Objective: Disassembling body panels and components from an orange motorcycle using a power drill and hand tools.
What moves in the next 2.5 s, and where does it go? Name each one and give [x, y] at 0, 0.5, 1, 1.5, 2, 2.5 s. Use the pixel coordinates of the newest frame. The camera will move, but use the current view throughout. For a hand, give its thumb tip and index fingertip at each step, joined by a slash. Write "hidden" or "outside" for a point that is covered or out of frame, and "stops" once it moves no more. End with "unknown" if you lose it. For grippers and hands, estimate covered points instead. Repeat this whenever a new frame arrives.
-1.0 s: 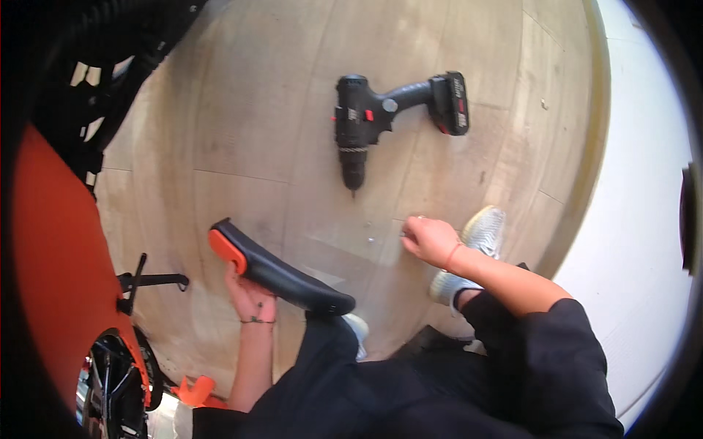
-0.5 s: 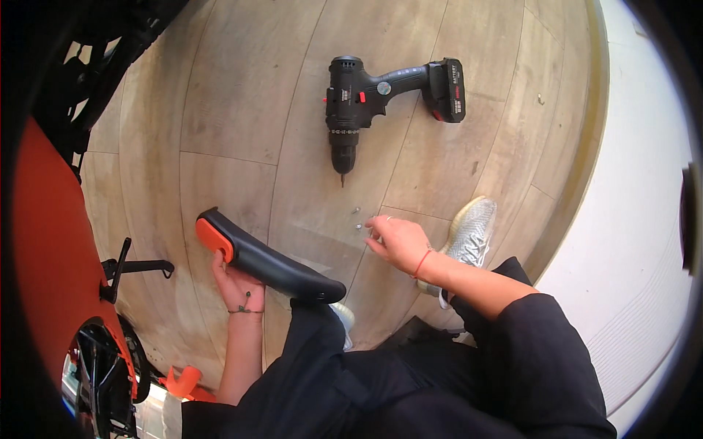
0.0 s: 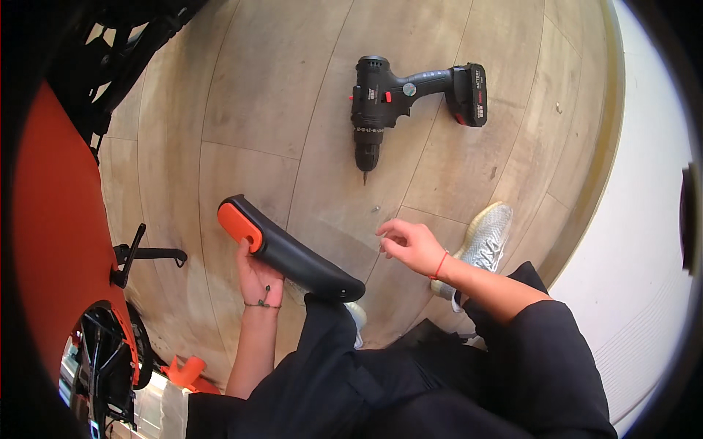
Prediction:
black and orange plastic panel: [288, 256] [295, 255] [281, 253] [298, 248] [266, 294] [256, 303]
left hand: [240, 240]/[259, 227] [245, 243]/[263, 227] [237, 238]/[254, 222] [252, 238]/[270, 225] [228, 306]/[236, 288] [229, 332]/[233, 315]
right hand: [385, 241]/[382, 237] [383, 240]/[384, 229] [390, 225]/[394, 219] [397, 158]/[395, 152] [325, 125]/[328, 122] [306, 121]/[307, 113]

